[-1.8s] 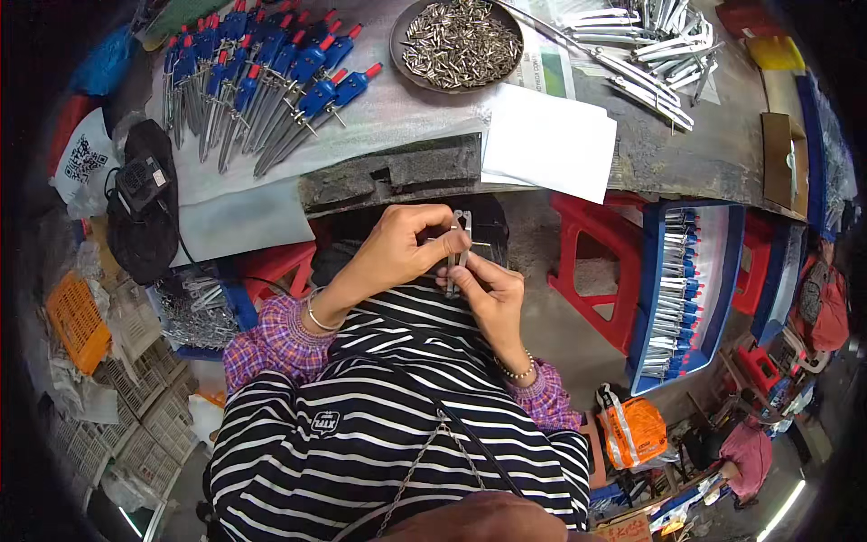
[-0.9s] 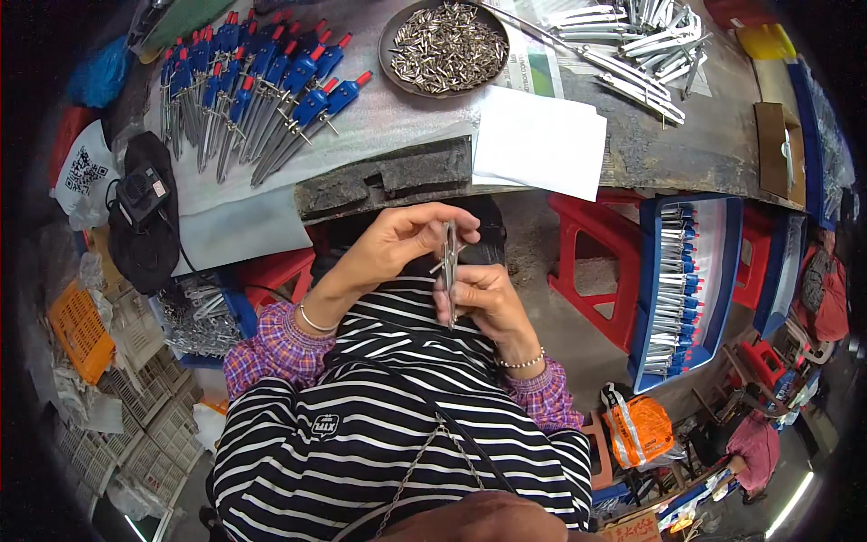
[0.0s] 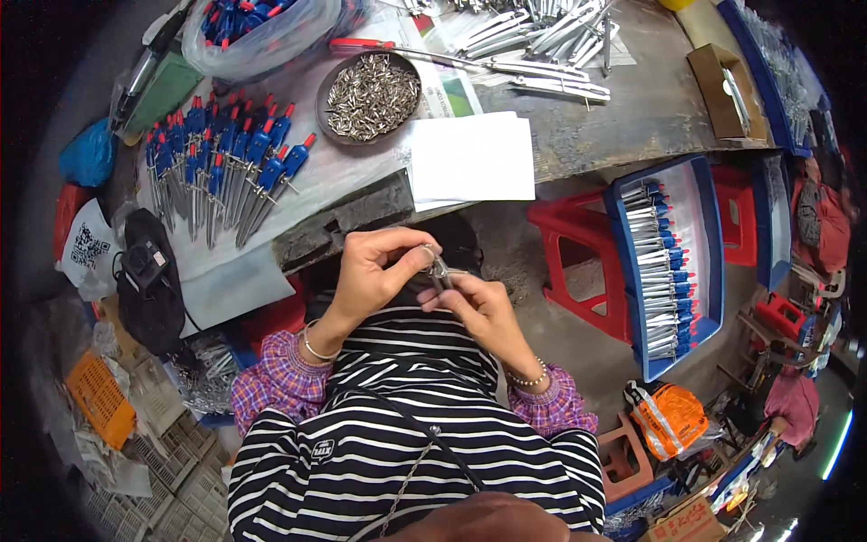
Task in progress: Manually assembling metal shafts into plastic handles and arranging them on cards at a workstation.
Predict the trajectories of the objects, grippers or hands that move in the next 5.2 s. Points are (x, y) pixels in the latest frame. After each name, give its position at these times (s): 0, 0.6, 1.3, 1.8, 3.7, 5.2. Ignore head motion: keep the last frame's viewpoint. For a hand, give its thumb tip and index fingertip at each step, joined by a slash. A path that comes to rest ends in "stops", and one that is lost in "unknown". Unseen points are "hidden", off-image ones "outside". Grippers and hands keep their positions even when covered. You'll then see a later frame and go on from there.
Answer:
metal compass legs with cross screw: (440, 276) (456, 278) (433, 300) (437, 283) (541, 204) (537, 187)
red-handled screwdriver: (406, 53) (406, 53) (406, 53) (406, 53) (406, 53) (457, 53)
left hand: (425, 252)/(434, 246) (441, 256)/(449, 242) (422, 274)/(437, 243) (421, 280)/(427, 264) (437, 198)/(453, 163) (442, 53)/(460, 45)
right hand: (443, 295)/(428, 277) (457, 287)/(440, 281) (437, 311)/(426, 308) (432, 301)/(427, 281) (538, 209)/(535, 191) (539, 205)/(545, 214)

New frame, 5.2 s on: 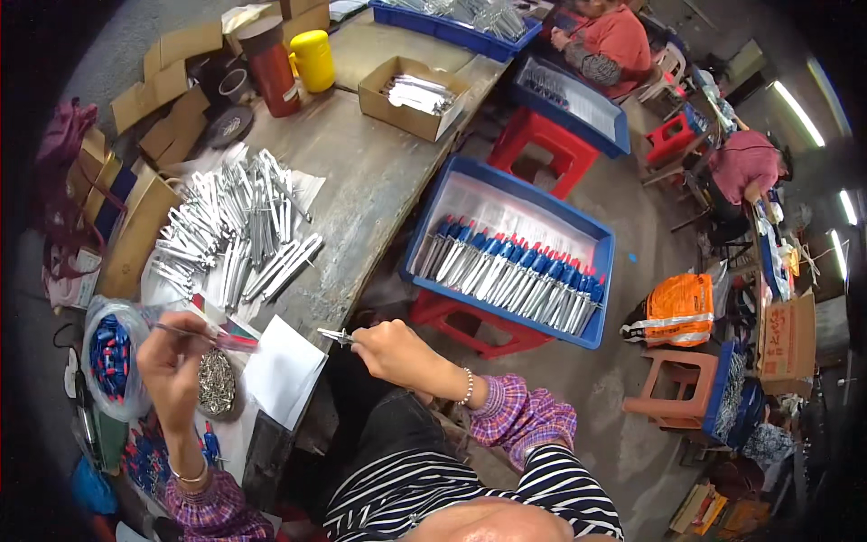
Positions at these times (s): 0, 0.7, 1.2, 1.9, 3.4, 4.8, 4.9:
metal compass legs with cross screw: (344, 339) (358, 356) (350, 379) (355, 359) (347, 383) (336, 429) (338, 429)
red-handled screwdriver: (206, 336) (271, 311) (314, 346) (284, 363) (269, 346) (289, 373) (289, 371)
left hand: (203, 339)/(203, 329) (277, 326)/(294, 331) (334, 368)/(332, 370) (303, 352)/(305, 344) (294, 374)/(295, 364) (314, 407)/(316, 402) (312, 404)/(313, 400)
right hand: (356, 348)/(368, 348) (356, 362)/(347, 365) (350, 383)/(343, 386) (357, 366)/(353, 367) (350, 388)/(344, 394) (345, 429)/(338, 437) (344, 430)/(335, 434)

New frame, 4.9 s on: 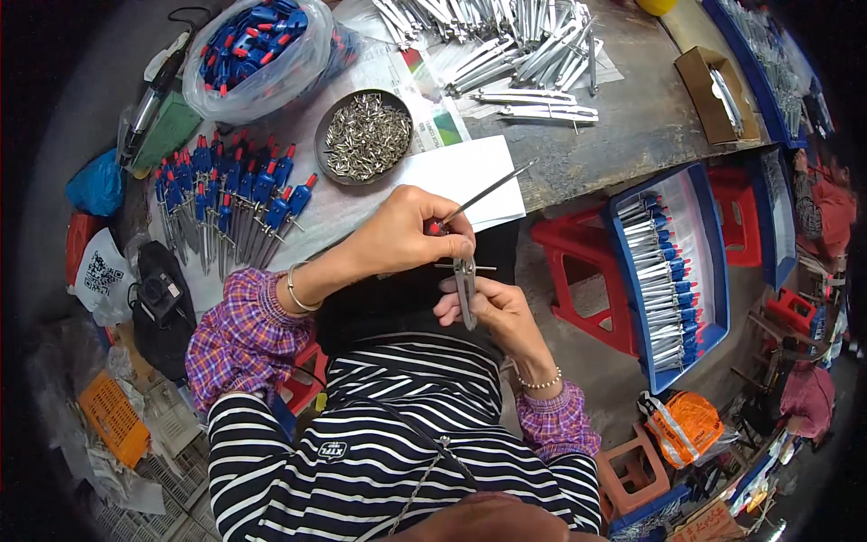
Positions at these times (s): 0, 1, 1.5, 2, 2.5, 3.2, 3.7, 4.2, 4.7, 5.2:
metal compass legs with cross screw: (465, 290) (465, 269) (462, 272) (467, 286) (471, 264) (456, 237) (449, 227) (452, 221) stops
red-handled screwdriver: (474, 201) (470, 208) (477, 201) (479, 224) (407, 74) (384, 69) (373, 78) stops
blue plastic handle with red tip: hidden hidden hidden hidden hidden hidden hidden hidden (316, 86) (372, 156)
left hand: (471, 251)/(470, 245) (469, 252)/(465, 238) (469, 260)/(463, 242) (476, 277)/(476, 259) (379, 93)/(397, 73) (372, 94)/(382, 78) (285, 72)/(292, 54) (275, 68)/(272, 65) (308, 113)/(325, 81) (375, 180)/(397, 146)
right hand: (466, 294)/(445, 288) (452, 307)/(445, 275) (452, 301)/(445, 280) (462, 292)/(452, 286) (465, 264)/(454, 271) (455, 249)/(444, 257) (447, 234)/(444, 242) (448, 228)/(447, 237) (448, 226)/(446, 236) (449, 221)/(446, 231)

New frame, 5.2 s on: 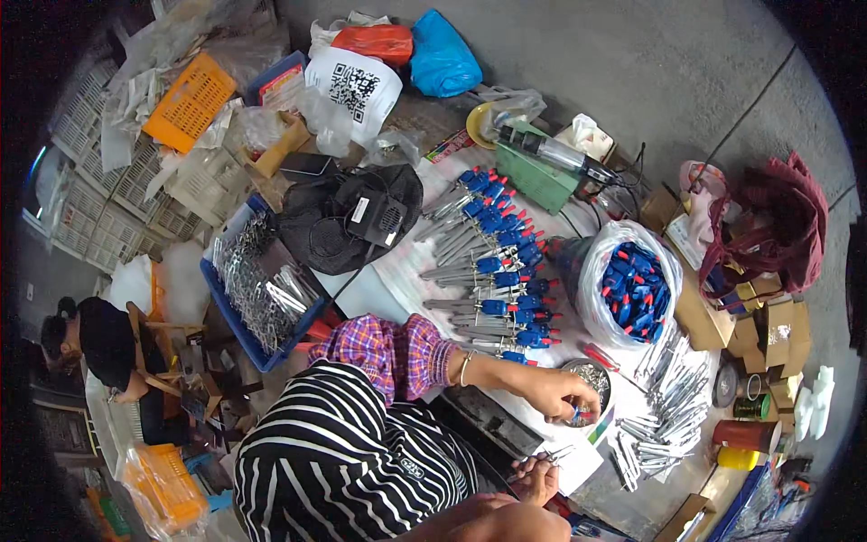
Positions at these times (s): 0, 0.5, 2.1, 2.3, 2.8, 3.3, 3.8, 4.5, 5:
metal compass legs with cross screw: (549, 459) (528, 452) (516, 455) (516, 455) (516, 456) stops
blue plastic handle with red tip: (577, 411) (567, 416) (553, 425) (550, 425) (551, 426) (538, 435) (534, 438) (521, 442) (524, 445)
left hand: (565, 422)/(588, 423) (574, 415)/(584, 414) (568, 411)/(565, 413) (563, 411)/(561, 413) (565, 413)/(562, 414) (556, 429)/(556, 428) (534, 438)/(550, 439) (514, 445)/(534, 447) (517, 447)/(536, 444)
right hand: (546, 460)/(538, 460) (528, 453)/(520, 451) (515, 455)/(499, 452) (513, 455)/(498, 452) (513, 457)/(499, 453) (515, 457)/(501, 454) (512, 458)/(499, 455) (508, 461)/(494, 462) (517, 460)/(499, 462)

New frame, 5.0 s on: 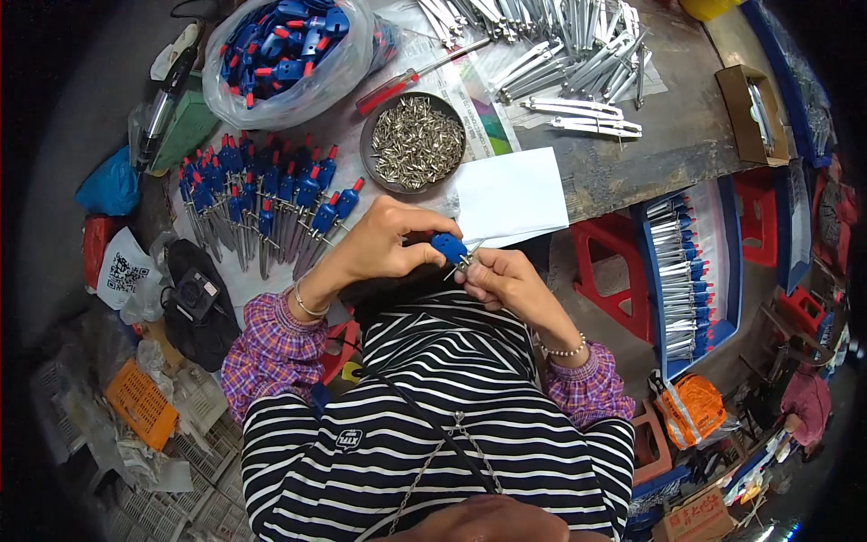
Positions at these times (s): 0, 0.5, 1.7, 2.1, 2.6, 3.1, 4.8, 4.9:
metal compass legs with cross screw: (469, 268) (466, 270) (465, 273) (465, 273) (464, 274) (465, 274) (531, 283) (537, 281)
blue plastic handle with red tip: (448, 248) (444, 249) (440, 252) (440, 251) (440, 252) (440, 252) (519, 249) (529, 246)
left hand: (441, 261)/(454, 234) (436, 263)/(448, 237) (432, 265)/(448, 239) (434, 265)/(449, 239) (431, 266)/(446, 242) (431, 266)/(446, 241) (465, 231)/(489, 200) (470, 217)/(494, 188)
right hand: (465, 267)/(459, 284) (465, 272)/(457, 288) (462, 275)/(456, 291) (462, 275)/(456, 291) (462, 276)/(455, 291) (461, 277)/(455, 290) (523, 276)/(512, 282) (529, 272)/(517, 278)

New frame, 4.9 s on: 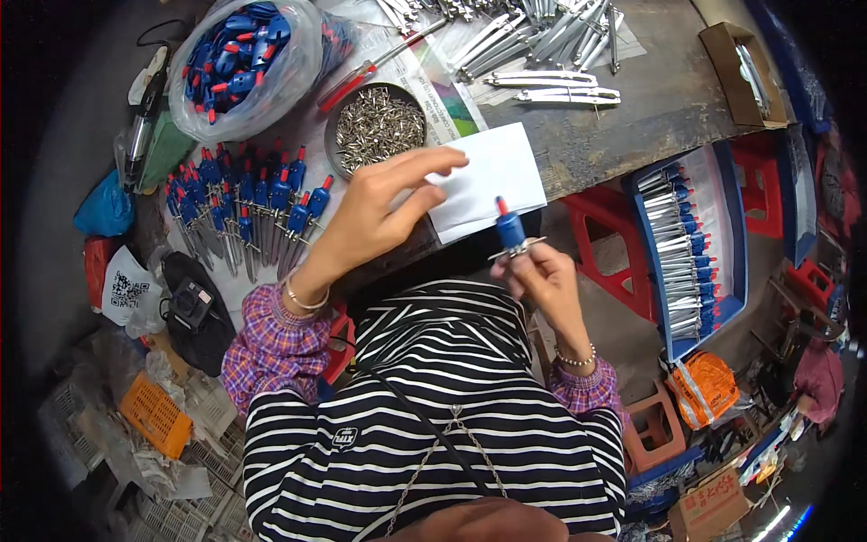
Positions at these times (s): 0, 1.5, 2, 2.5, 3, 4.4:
metal compass legs with cross screw: (520, 264) (473, 268) (465, 266) (460, 254) (461, 258) (455, 266)
blue plastic handle with red tip: (509, 229) (458, 233) (451, 229) (444, 217) (435, 224) (431, 232)
left hand: (437, 204)/(459, 171) (380, 136)/(378, 128) (377, 152)/(380, 142) (409, 231)/(407, 215) (415, 235)/(404, 219) (418, 240)/(416, 197)
right hand: (511, 256)/(500, 262) (463, 263)/(455, 269) (457, 257)/(451, 265) (454, 252)/(444, 254) (455, 255)/(451, 259) (450, 268)/(447, 279)

